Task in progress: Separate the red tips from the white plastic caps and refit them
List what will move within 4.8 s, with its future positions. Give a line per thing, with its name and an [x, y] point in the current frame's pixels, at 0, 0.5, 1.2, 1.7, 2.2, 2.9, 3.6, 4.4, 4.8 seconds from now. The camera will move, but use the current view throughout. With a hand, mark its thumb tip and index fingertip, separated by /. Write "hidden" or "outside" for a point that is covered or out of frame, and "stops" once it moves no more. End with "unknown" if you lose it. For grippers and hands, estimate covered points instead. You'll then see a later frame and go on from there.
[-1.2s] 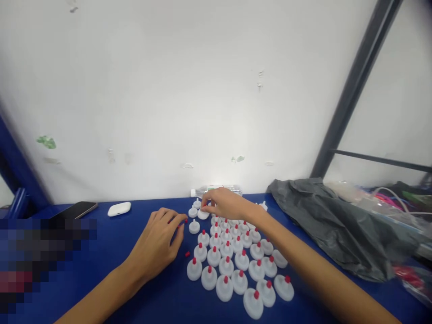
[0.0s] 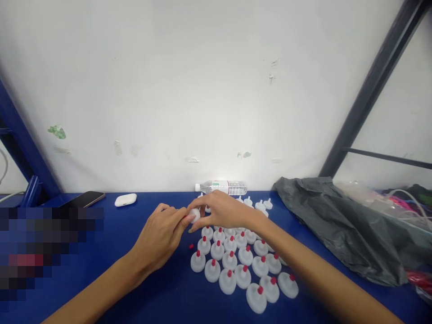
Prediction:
white plastic cap: [194, 216] [219, 182] [220, 200] hidden hidden hidden hidden hidden hidden
white plastic cap: hidden hidden hidden [211, 205] [200, 217] [233, 179] [226, 203] hidden hidden
small red tip: hidden hidden hidden [209, 197] [194, 217] hidden hidden hidden hidden
small red tip: hidden hidden hidden hidden hidden hidden hidden [204, 212] [195, 219]
left hand: [189, 215]/[186, 228] [182, 206]/[171, 227] [191, 228]/[190, 229] [189, 217]/[191, 212] [190, 220]/[187, 233] [181, 207]/[168, 227] [188, 238]/[185, 245] [195, 226]/[192, 220] [198, 231]/[195, 226]
right hand: [188, 230]/[187, 219] [215, 185]/[213, 178] [213, 206]/[216, 205] [211, 203]/[211, 200] [194, 232]/[191, 214] [227, 177]/[228, 175] [219, 203]/[221, 202] [202, 220]/[206, 216] [197, 231]/[199, 214]

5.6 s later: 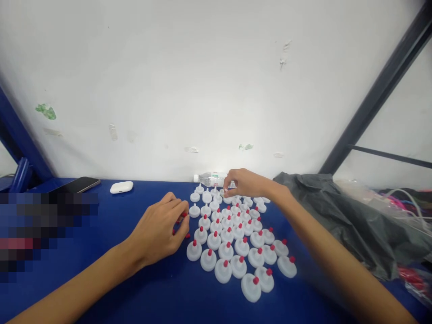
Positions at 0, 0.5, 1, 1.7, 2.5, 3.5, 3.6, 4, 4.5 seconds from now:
white plastic cap: hidden hidden [254, 215] [252, 214] [201, 210] [251, 191] [254, 197] [255, 210] hidden
left hand: [187, 216]/[183, 223] [187, 222]/[186, 225] [187, 219]/[187, 225] [187, 217]/[188, 222] [190, 216]/[189, 223] [189, 215]/[183, 221] [191, 220]/[189, 223] [191, 220]/[191, 223] [189, 225]/[191, 226]
right hand: [225, 197]/[227, 194] [225, 197]/[228, 196] [256, 219]/[258, 214] [252, 224]/[255, 215] [202, 224]/[194, 212] [253, 195]/[246, 190] [254, 197]/[248, 196] [250, 207]/[251, 208] [245, 207]/[236, 216]

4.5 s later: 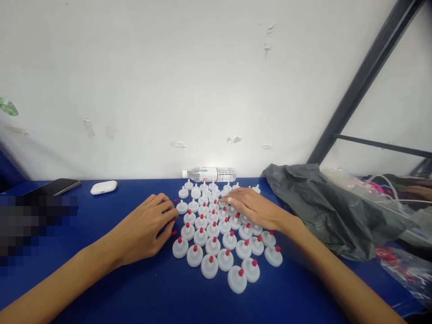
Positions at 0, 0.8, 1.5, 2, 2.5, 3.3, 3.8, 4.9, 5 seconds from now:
white plastic cap: [224, 205] [202, 222] [197, 228] [242, 185] [229, 199] hidden hidden hidden hidden
white plastic cap: hidden hidden hidden hidden hidden [204, 216] [198, 213] [199, 205] hidden
left hand: [174, 222]/[177, 224] [190, 229]/[190, 224] [189, 222]/[180, 245] [171, 205]/[169, 211] [170, 214]/[176, 213] [188, 223]/[187, 219] [183, 219]/[169, 244] [174, 217]/[176, 223] [174, 216]/[176, 221]
right hand: [230, 201]/[224, 210] [212, 225]/[188, 227] [200, 232]/[182, 227] [239, 184]/[238, 183] [228, 196]/[225, 197] [207, 224]/[196, 211] [210, 219]/[199, 215] [208, 215]/[196, 213] [205, 212]/[194, 211]

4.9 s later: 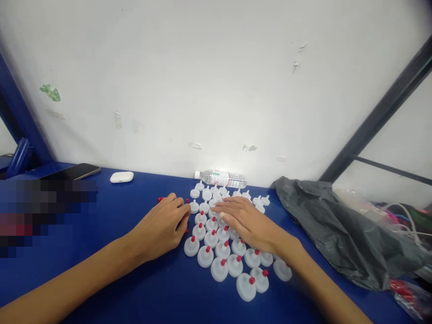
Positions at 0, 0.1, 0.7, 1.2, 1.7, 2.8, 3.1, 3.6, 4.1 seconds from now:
white plastic cap: hidden hidden [205, 217] [234, 190] [221, 208] hidden hidden hidden hidden
white plastic cap: hidden hidden hidden [200, 218] [200, 218] [204, 214] [215, 223] [245, 194] [261, 212]
left hand: [189, 215]/[189, 221] [190, 213]/[190, 219] [199, 220]/[195, 228] [182, 189]/[161, 216] [187, 217]/[186, 223] [199, 213]/[201, 213] [204, 222]/[204, 221] [193, 211]/[179, 234] [195, 216]/[200, 215]
right hand: [224, 217]/[210, 214] [221, 214]/[209, 212] [206, 229]/[198, 204] [232, 199]/[221, 187] [223, 207]/[221, 207] [219, 215]/[213, 199] [206, 235]/[204, 219] [240, 197]/[239, 192] [260, 207]/[262, 211]

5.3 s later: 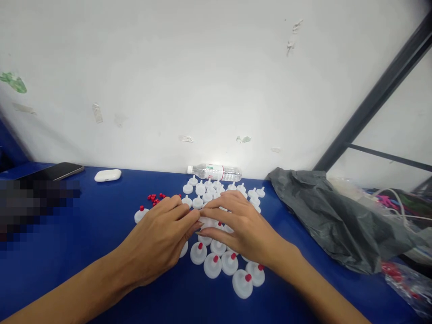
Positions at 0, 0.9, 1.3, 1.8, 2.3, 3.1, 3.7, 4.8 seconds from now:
white plastic cap: [207, 222] [256, 195] [254, 199] [254, 200] hidden hidden hidden hidden
white plastic cap: [183, 248] [183, 248] [183, 248] [183, 243] [192, 227] [255, 176] [269, 205] hidden
small red tip: hidden hidden hidden hidden [207, 214] [207, 214] [207, 214] [198, 214]
left hand: [195, 222]/[193, 234] [189, 215]/[195, 213] [192, 229]/[170, 244] [190, 225]/[170, 242] [192, 219]/[180, 228] [183, 201]/[170, 224] [190, 222]/[189, 225] [196, 217]/[198, 218]
right hand: [201, 233]/[196, 218] [252, 192]/[251, 194] [248, 197]/[246, 199] [250, 197]/[248, 200] [247, 184]/[244, 185] [252, 181]/[249, 171] [267, 204]/[269, 206] [245, 187]/[241, 186]

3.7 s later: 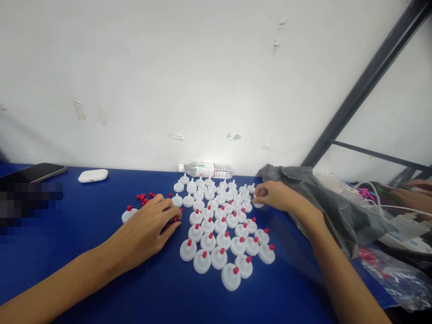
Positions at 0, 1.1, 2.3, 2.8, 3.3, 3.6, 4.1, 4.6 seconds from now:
white plastic cap: [196, 217] [190, 217] [253, 180] [255, 198] hidden hidden hidden hidden
white plastic cap: hidden hidden hidden hidden [205, 213] [209, 208] [209, 207] [212, 204]
small red tip: [197, 212] [187, 212] hidden hidden hidden hidden hidden hidden
left hand: [180, 221]/[180, 223] [185, 215]/[187, 216] [183, 218]/[175, 232] [182, 224]/[189, 222] [182, 219]/[189, 217] [179, 209]/[190, 199] [175, 212]/[189, 202] [182, 216]/[187, 213]
right hand: [257, 200]/[259, 202] [233, 183]/[230, 183] [247, 179]/[247, 177] [252, 193]/[255, 195] [213, 210]/[205, 217] [213, 207]/[209, 214] [209, 213]/[207, 208] [216, 204]/[212, 201]

